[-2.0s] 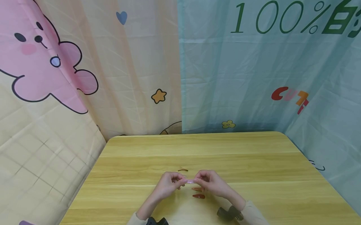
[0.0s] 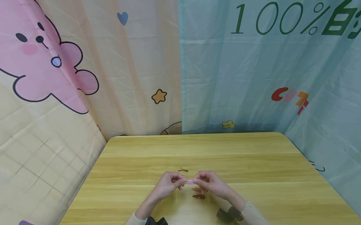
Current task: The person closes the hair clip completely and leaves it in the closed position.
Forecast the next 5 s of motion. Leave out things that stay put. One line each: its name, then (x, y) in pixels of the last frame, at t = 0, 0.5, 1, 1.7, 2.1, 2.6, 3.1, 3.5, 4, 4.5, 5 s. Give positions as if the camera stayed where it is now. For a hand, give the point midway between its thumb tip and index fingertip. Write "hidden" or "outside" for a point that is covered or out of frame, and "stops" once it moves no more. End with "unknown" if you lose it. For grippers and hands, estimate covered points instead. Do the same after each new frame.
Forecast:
left hand: (185, 183) (185, 183) (185, 183) (185, 183) (184, 182) (184, 180) (177, 175) (175, 176) (175, 179) stops
right hand: (192, 185) (193, 184) (192, 184) (192, 184) (193, 183) (193, 182) (196, 178) (198, 181) (200, 183) stops

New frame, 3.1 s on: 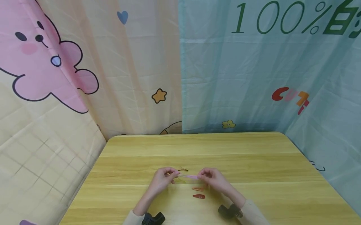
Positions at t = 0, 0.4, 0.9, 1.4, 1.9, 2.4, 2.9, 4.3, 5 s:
pink hair clip: (192, 177) (194, 179) (197, 182) stops
yellow hair clip: (182, 181) (182, 181) (182, 181) (182, 181) (182, 181) (182, 181) (182, 181) (183, 180) (189, 181)
left hand: (178, 175) (175, 175) (175, 179) (176, 180) (175, 180) (176, 181) (177, 182) (179, 182) (185, 184)
right hand: (197, 178) (198, 181) (200, 183) (201, 183) (201, 184) (201, 184) (201, 184) (199, 181) (192, 184)

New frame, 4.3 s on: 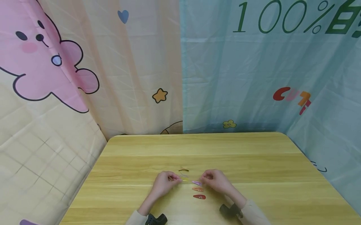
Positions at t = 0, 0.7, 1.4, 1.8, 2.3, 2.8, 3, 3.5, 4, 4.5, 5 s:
yellow hair clip: (184, 180) (190, 182) stops
right hand: (199, 182) (193, 185) stops

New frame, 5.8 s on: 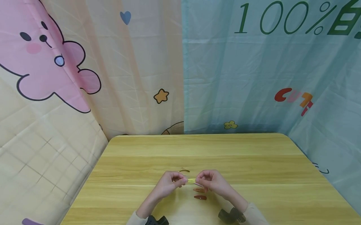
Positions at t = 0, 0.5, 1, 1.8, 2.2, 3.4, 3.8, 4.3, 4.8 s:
yellow hair clip: (191, 181) (191, 180) (195, 175) (198, 175) (198, 178) stops
left hand: (186, 182) (185, 180) (180, 177) stops
right hand: (195, 182) (195, 182) (200, 177) (202, 177) (202, 179) stops

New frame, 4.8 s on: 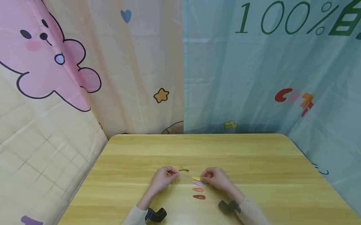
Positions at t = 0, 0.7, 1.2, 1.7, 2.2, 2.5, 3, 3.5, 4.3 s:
white hair clip: (183, 176) (183, 176) (183, 176) (183, 177) (184, 175) (184, 172) (190, 173) (192, 173) (194, 170)
left hand: (177, 176) (177, 176) (178, 178) (178, 178) (178, 177) (179, 175) (184, 175) (187, 175) (188, 173)
right hand: (201, 180) (202, 174) (201, 174) (200, 175) (200, 175) (200, 175) (196, 176) stops

